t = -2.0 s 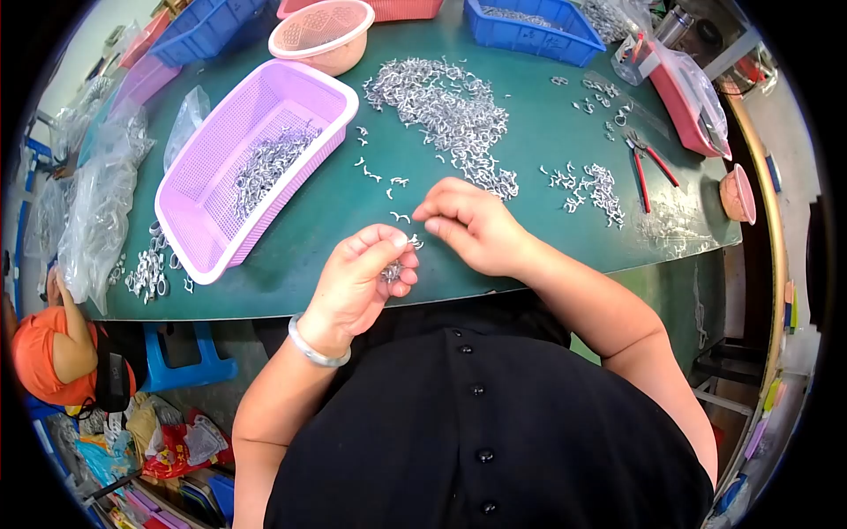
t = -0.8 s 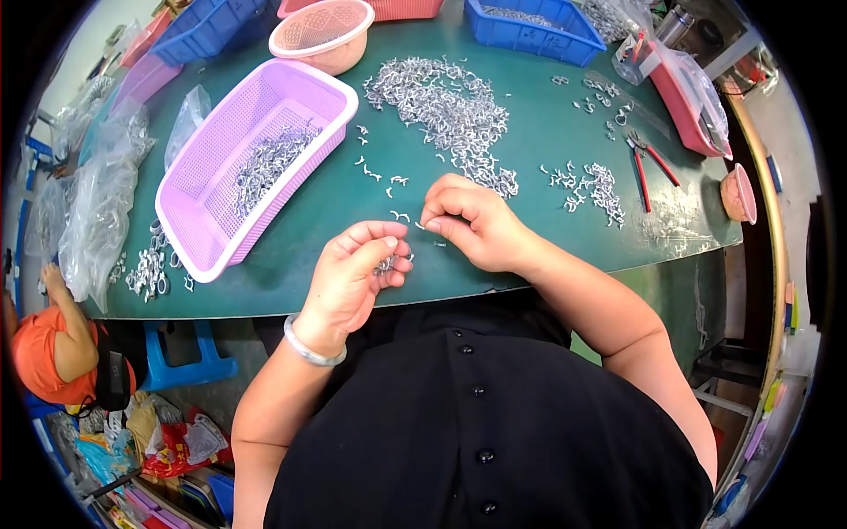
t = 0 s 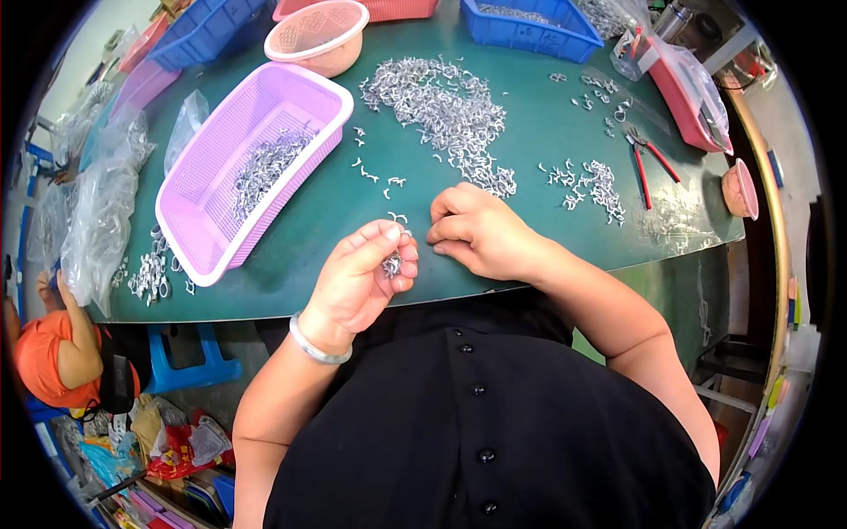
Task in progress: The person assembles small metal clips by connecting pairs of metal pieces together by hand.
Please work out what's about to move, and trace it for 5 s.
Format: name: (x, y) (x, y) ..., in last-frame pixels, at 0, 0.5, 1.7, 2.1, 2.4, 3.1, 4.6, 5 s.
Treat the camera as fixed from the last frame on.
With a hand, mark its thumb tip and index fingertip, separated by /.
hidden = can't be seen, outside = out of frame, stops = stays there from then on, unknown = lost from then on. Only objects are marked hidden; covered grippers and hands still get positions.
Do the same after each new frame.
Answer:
handful of small metal clips: (392, 264) (399, 259) (390, 270) (379, 267) (372, 263) (388, 270) (379, 271) (392, 274)
small curved metal piece: (401, 218) (401, 218) (401, 218) (401, 218) (403, 220) (400, 241) hidden hidden
left hand: (395, 228)/(400, 239) (398, 239)/(408, 240) (396, 240)/(405, 243) (382, 241)/(392, 244) (366, 243)/(379, 238) (389, 235)/(401, 241) (384, 243)/(392, 244) (396, 241)/(406, 244)
right hand: (442, 249)/(439, 241) (431, 227)/(431, 229) (430, 235)/(423, 229) (422, 231)/(414, 219) (413, 221)/(410, 213) (415, 241)/(419, 234) (423, 239)/(423, 238) (422, 250)/(423, 241)

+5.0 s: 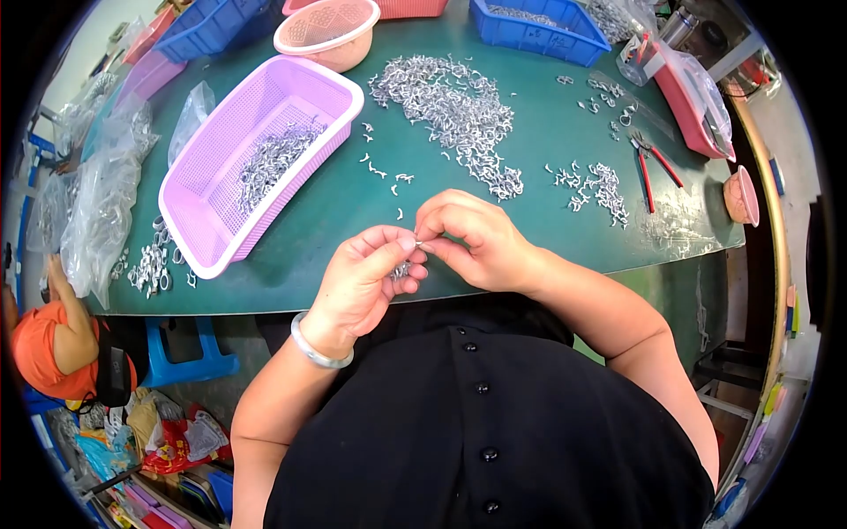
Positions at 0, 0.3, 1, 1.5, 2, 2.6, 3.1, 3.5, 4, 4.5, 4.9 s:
handful of small metal clips: (400, 270) (395, 267) (391, 265) (399, 261) (401, 259) (407, 262) (410, 263) (425, 274) (444, 269) (484, 243) (479, 231)
small silver metal clip: hidden (425, 245) (426, 235) (428, 230) (428, 234) (418, 242) (419, 245) (440, 237) (460, 227) (534, 198) (608, 166)
left hand: (405, 237)/(414, 240) (400, 238)/(408, 239) (389, 234)/(402, 239) (394, 232)/(418, 237) (390, 229)/(419, 231) (402, 240)/(422, 232) (406, 240)/(426, 235) (435, 242)/(441, 243) (458, 235)/(457, 239) (497, 211)/(500, 221) (485, 205)/(494, 215)
right hand: (430, 246)/(433, 238) (439, 243)/(432, 230) (436, 234)/(433, 229) (438, 224)/(432, 208) (441, 237)/(431, 207) (435, 248)/(423, 236) (437, 245)/(429, 239) (454, 234)/(448, 231) (474, 227)/(468, 223) (543, 196)/(539, 194) (613, 174)/(610, 157)

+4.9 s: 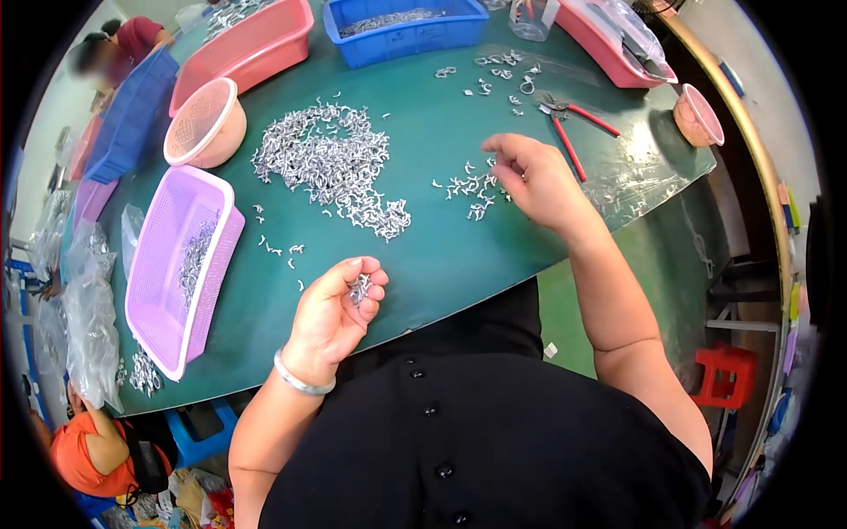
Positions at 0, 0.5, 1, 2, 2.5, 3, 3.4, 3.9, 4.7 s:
handful of small metal clips: (359, 288) (341, 311) (296, 343) (296, 345) (295, 342) (265, 331) (265, 332) (279, 338) (286, 342)
small curved metal piece: (300, 284) (300, 284) (300, 284) (300, 284) (300, 284) (300, 284) (299, 287) (291, 303) (299, 304)
left hand: (357, 261)/(370, 266) (342, 276)/(360, 277) (291, 304)/(306, 316) (293, 308)/(300, 312) (291, 307)/(299, 311) (257, 311)/(261, 309) (251, 309)/(265, 308) (270, 308)/(283, 313) (279, 311)/(290, 306)
right hand: (502, 167)/(492, 149) (392, 232)/(375, 209) (311, 294)/(299, 277) (319, 314)/(312, 308) (315, 308)/(314, 306) (331, 289)/(322, 285) (302, 287)/(299, 284) (294, 307)/(290, 303) (301, 308)/(299, 302)

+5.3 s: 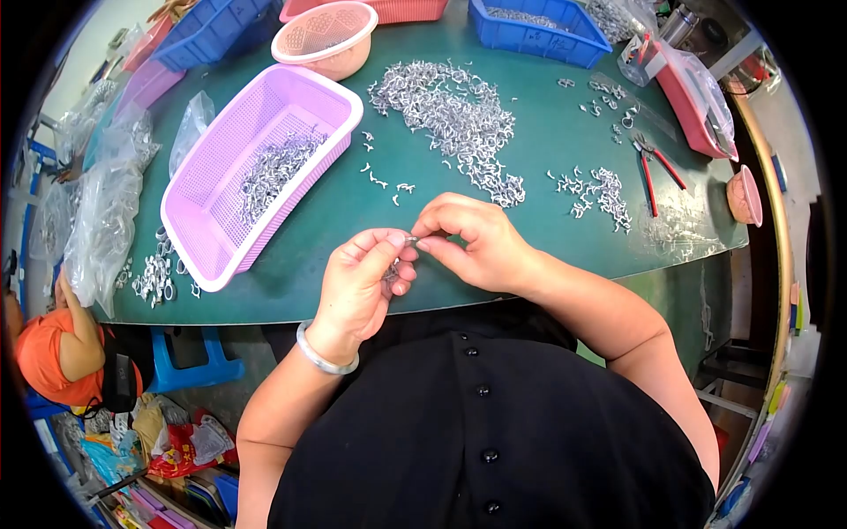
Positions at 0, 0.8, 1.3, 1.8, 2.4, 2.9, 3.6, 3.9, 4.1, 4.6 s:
handful of small metal clips: (390, 271) (396, 268) (368, 257) (218, 188) hidden hidden hidden hidden hidden hidden
small curved metal piece: (412, 239) (434, 241) (602, 187) hidden hidden hidden hidden hidden hidden hidden
left hand: (396, 234)/(405, 240) (397, 232)/(414, 242) (364, 225)/(384, 225) (215, 153)/(227, 143) (399, 166)/(386, 133) (441, 205)/(448, 171) (426, 191)/(426, 171) (451, 176)/(447, 166) (468, 169)/(459, 160) (456, 169)/(456, 158)
right hand: (428, 241)/(427, 235) (447, 242)/(451, 236) (597, 191)/(605, 185) (501, 165)/(495, 140) (454, 176)/(436, 158) (471, 188)/(462, 176) (477, 160)/(472, 154) (474, 146)/(463, 146) (475, 143)/(465, 136) (468, 155)/(459, 145)

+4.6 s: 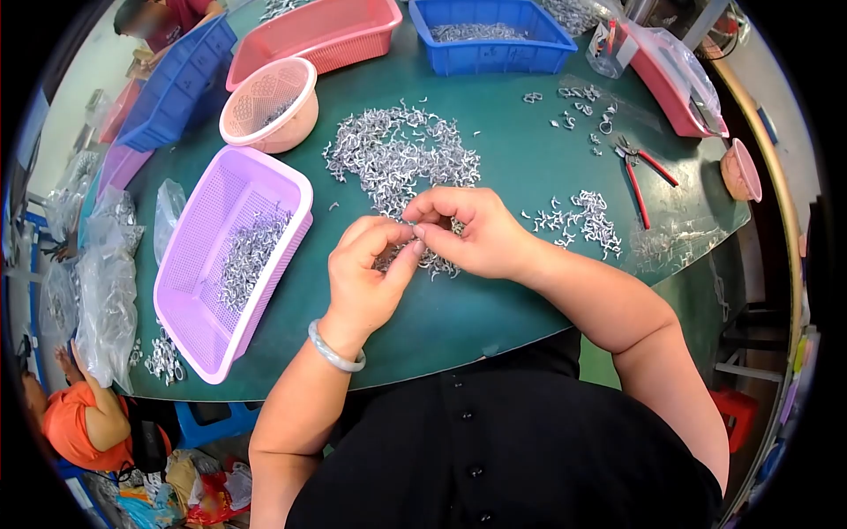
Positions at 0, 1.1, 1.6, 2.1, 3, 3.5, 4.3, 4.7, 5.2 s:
small silver metal clip: (414, 231) (410, 235) (397, 229) hidden hidden hidden hidden hidden hidden
left hand: (413, 244)/(411, 234) (404, 242)/(406, 228) (388, 233)/(394, 225) (394, 231)/(406, 231) (393, 232)/(398, 238) (398, 234)/(399, 237) (401, 234)/(405, 220) (402, 230)/(410, 224) (390, 226)/(400, 223)
right hand: (422, 230)/(411, 220) (425, 240)/(425, 231) (438, 243)/(433, 238) (427, 226)/(420, 228) (435, 249)/(429, 240) (439, 248)/(432, 241) (427, 224)/(423, 225) (428, 232)/(423, 229) (427, 225)/(417, 217)

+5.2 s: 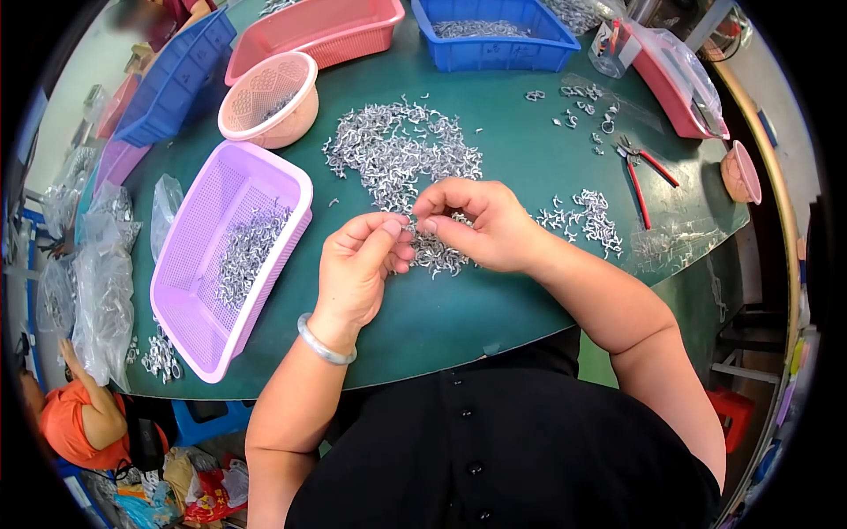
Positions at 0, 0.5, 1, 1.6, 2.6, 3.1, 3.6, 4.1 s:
left hand: (392, 223)/(401, 220) (404, 233)/(423, 235) (404, 231)/(416, 236) (409, 238)/(410, 233) (412, 232)/(420, 232) (405, 229)/(412, 235) stops
right hand: (429, 222)/(420, 214) (430, 221)/(421, 206) (435, 226)/(422, 214) (438, 231)/(436, 231) (428, 214)/(424, 217) (429, 218)/(420, 216) (433, 213)/(422, 201) (431, 218)/(421, 210)

